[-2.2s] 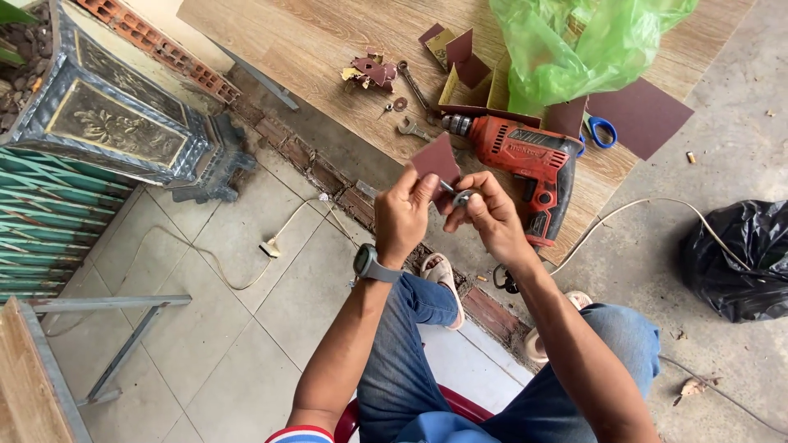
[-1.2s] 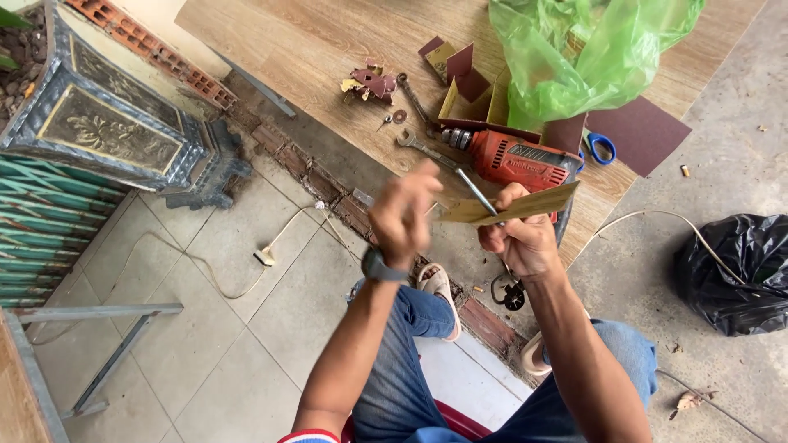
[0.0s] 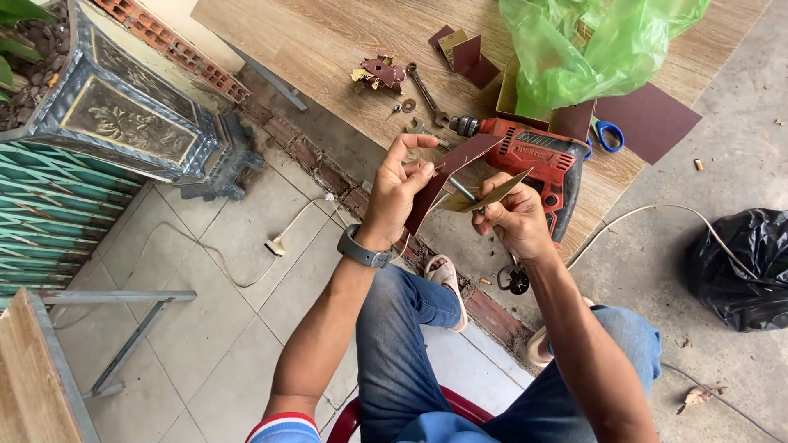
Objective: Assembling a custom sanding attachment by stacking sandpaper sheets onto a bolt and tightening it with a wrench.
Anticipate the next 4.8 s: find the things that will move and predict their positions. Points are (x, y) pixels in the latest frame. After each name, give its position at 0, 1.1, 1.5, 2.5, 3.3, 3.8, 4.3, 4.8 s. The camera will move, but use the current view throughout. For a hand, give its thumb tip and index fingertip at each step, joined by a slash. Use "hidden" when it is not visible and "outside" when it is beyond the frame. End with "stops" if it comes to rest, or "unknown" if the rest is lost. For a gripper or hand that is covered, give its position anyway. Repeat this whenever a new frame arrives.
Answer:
steel bolt: (464, 191) (464, 169) (458, 171) (609, 156) (501, 172) (479, 181) (471, 185) (471, 166)
maroon sandpaper strip: (490, 197) (489, 184) (485, 183) (622, 180) (527, 184) (509, 190) (498, 190) (497, 178)
maroon sandpaper strip: (446, 170) (470, 205) (465, 199) (638, 184) (530, 180) (512, 190) (486, 199) (478, 183)
maroon sandpaper strip: (510, 98) (510, 98) (510, 98) (511, 111) (427, 121) (441, 162) (443, 176) (446, 195)
left hand: (434, 166)/(434, 141) (458, 199)/(467, 177) (464, 201)/(477, 182) (485, 116)/(507, 100) (422, 113)/(417, 131) (445, 170)/(444, 143) (425, 167)/(428, 161) (462, 192)/(467, 184)
right hand: (486, 203)/(483, 195) (494, 189)/(487, 181) (485, 192)/(511, 149) (617, 192)/(620, 211) (536, 187)/(520, 181) (516, 199)/(500, 187) (511, 191)/(490, 187) (506, 186)/(490, 182)

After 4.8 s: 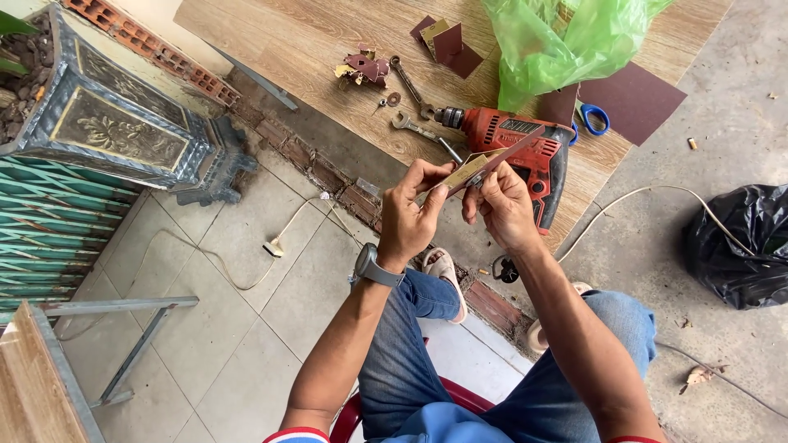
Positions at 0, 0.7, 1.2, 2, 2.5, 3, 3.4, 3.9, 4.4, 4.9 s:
steel bolt: (456, 156) (439, 173) (447, 189) (441, 169) (465, 190) (452, 161) (433, 175) (459, 181) (461, 194) (440, 232)
maroon sandpaper strip: (483, 167) (467, 183) (478, 193) (474, 177) (471, 177) (476, 175) (462, 184) (479, 186) (463, 183) (435, 216)
maroon sandpaper strip: (463, 174) (440, 198) (475, 193) (453, 185) (450, 176) (459, 178) (454, 189) (468, 200) (456, 200) (433, 238)
maroon sandpaper strip: (428, 187) (433, 156) (407, 155) (442, 171) (425, 174) (442, 189) (455, 179) (471, 166) (488, 152) (466, 197)
left hand: (445, 183)/(450, 175) (398, 168)/(410, 149) (419, 184)/(417, 162) (445, 191)/(439, 178) (423, 195)/(441, 189) (457, 201)/(457, 184) (443, 205)/(445, 193) (467, 218)/(454, 196) (454, 219)/(426, 198) (390, 282)/(384, 264)
right hand: (491, 175)/(475, 171) (461, 194)/(458, 193) (486, 190)/(470, 197) (477, 180)/(460, 187) (479, 179)/(464, 184) (479, 179)/(463, 176) (473, 185)/(486, 171) (494, 182)/(463, 197) (461, 201)/(459, 185) (442, 236)/(449, 210)

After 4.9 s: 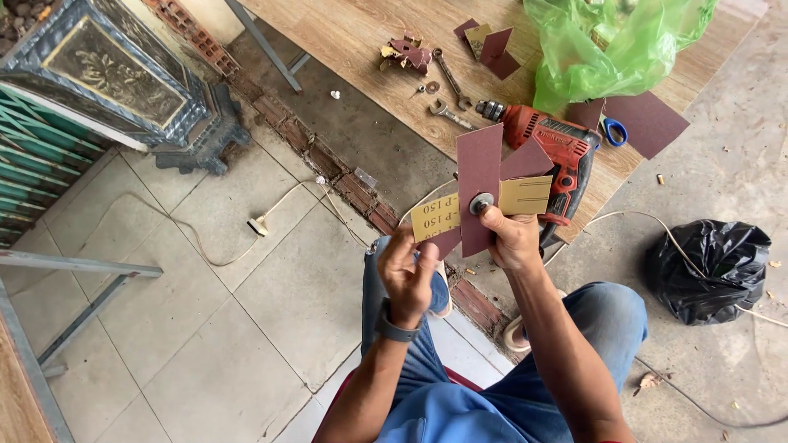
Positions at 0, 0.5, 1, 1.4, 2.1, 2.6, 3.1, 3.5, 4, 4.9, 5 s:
steel bolt: (481, 203) (474, 217) (538, 178) (593, 144) (454, 184) (446, 222) (447, 243) (449, 249) (472, 242) (448, 258) (451, 253)
maroon sandpaper strip: (479, 187) (473, 204) (572, 159) (625, 162) (490, 185) (463, 220) (442, 230) (449, 238) (511, 252) (463, 251) (457, 246)
maroon sandpaper strip: (478, 206) (470, 216) (560, 182) (642, 150) (481, 199) (456, 232) (444, 245) (448, 253) (453, 258) (460, 266) (455, 262)
maroon sandpaper strip: (511, 172) (501, 188) (573, 181) (637, 175) (540, 189) (480, 197) (461, 204) (465, 210) (469, 215) (478, 223) (478, 219)
maroon sandpaper strip: (489, 43) (489, 43) (489, 43) (482, 51) (423, 174) (403, 217) (389, 231) (393, 230) (369, 229) (438, 240) (418, 249)
left hand: (432, 242)/(429, 225) (410, 233)/(421, 231) (411, 123)/(446, 140) (483, 69)/(477, 67) (419, 184)/(420, 180) (399, 226)/(408, 223) (401, 240)/(408, 258) (397, 242)/(402, 250) (361, 226)/(367, 218) (437, 228)/(427, 235) (422, 220)/(421, 243)
right hand: (483, 206)/(493, 183) (477, 215)/(481, 198) (590, 170)/(568, 166) (627, 154)/(625, 151) (499, 197)/(484, 179) (465, 233)/(467, 203) (450, 252)/(455, 210) (452, 259)/(458, 213) (529, 269)/(501, 241) (468, 272)/(470, 232) (460, 268)/(468, 223)

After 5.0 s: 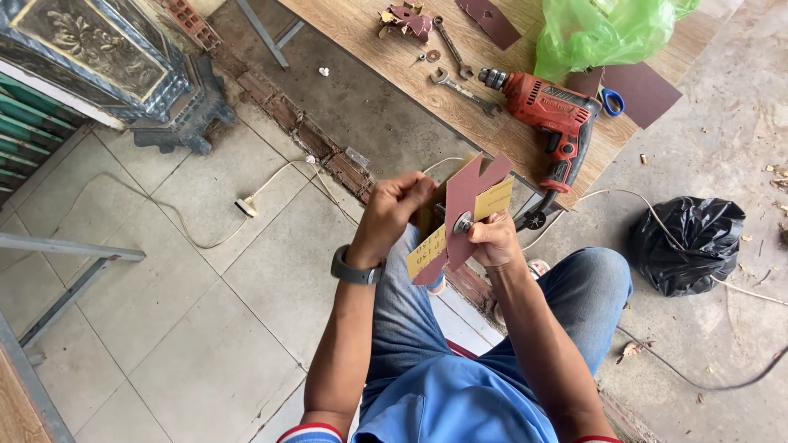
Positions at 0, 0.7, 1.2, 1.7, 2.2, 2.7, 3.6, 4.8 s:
steel bolt: (456, 219) (447, 227) (443, 218) (448, 214) (451, 205) (454, 202) (400, 185) (360, 181)
maroon sandpaper strip: (462, 212) (435, 215) (432, 208) (437, 203) (444, 196) (444, 189) (384, 172) hidden
maroon sandpaper strip: (459, 228) (447, 227) (445, 216) (448, 212) (452, 204) (456, 199) (421, 173) hidden
maroon sandpaper strip: (483, 185) (463, 195) (461, 190) (464, 180) (467, 171) (468, 166) (406, 155) (321, 188)
maroon sandpaper strip: (431, 207) (441, 181) (408, 181) (403, 182) (407, 189) (409, 186) (346, 171) (326, 179)
left hand: (433, 180)/(431, 203) (421, 206)/(436, 210) (409, 204)/(418, 209) (423, 201)/(429, 207) (419, 210)/(425, 200) (423, 221)/(423, 207) (402, 197)/(391, 164) (339, 185)/(340, 186)
right hand: (465, 233)/(472, 189) (436, 241)/(442, 215) (432, 229)/(442, 208) (435, 221)/(447, 194) (437, 207)/(479, 164) (445, 209)/(476, 179) (382, 197)/(402, 170) (491, 30)/outside

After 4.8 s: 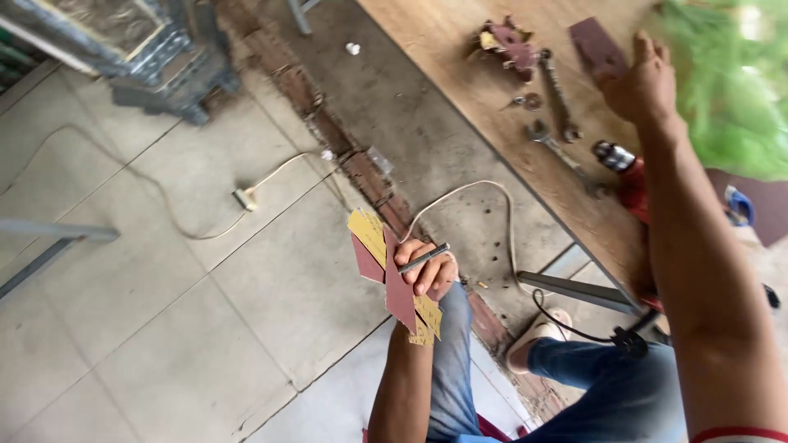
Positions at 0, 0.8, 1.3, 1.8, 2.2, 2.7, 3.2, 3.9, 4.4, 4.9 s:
steel bolt: (424, 257) (433, 285) (486, 301) (486, 268) (434, 278) (394, 264) (404, 238) (425, 226) (465, 234) (537, 267)
maroon sandpaper strip: (372, 258) (367, 286) (415, 296) (382, 285) (359, 277) (333, 268) (341, 237) hidden hidden hidden
maroon sandpaper strip: (399, 281) (401, 313) (439, 342) (411, 330) (390, 320) (367, 310) (372, 282) (396, 266) hidden hidden
maroon sandpaper strip: (600, 55) (504, 265) (470, 350) (491, 286) (416, 281) (374, 276) (385, 250) (402, 239) (447, 236) (543, 272)
small metal washer: (532, 101) (532, 101) (532, 101) (532, 101) (532, 101) (527, 103) (523, 105) (485, 199) (525, 275) (557, 277)
left hand: (392, 253)/(399, 264) (402, 286)/(400, 291) (455, 289)/(463, 269) (456, 289)/(458, 254) (394, 308)/(403, 279) (373, 257)/(369, 273) (381, 228)/(372, 234) (387, 254)/(396, 221) (427, 262)/(436, 229) (501, 279)/(511, 234)
right hand: (602, 72)/(640, 30) (522, 283)/(508, 258) (494, 383)/(491, 352) (508, 361)/(505, 355) (518, 257)/(513, 260) (507, 110)/(508, 94) (525, 113)/(529, 107) (477, 186)/(482, 185) (538, 266)/(510, 243) (583, 331)/(613, 296)

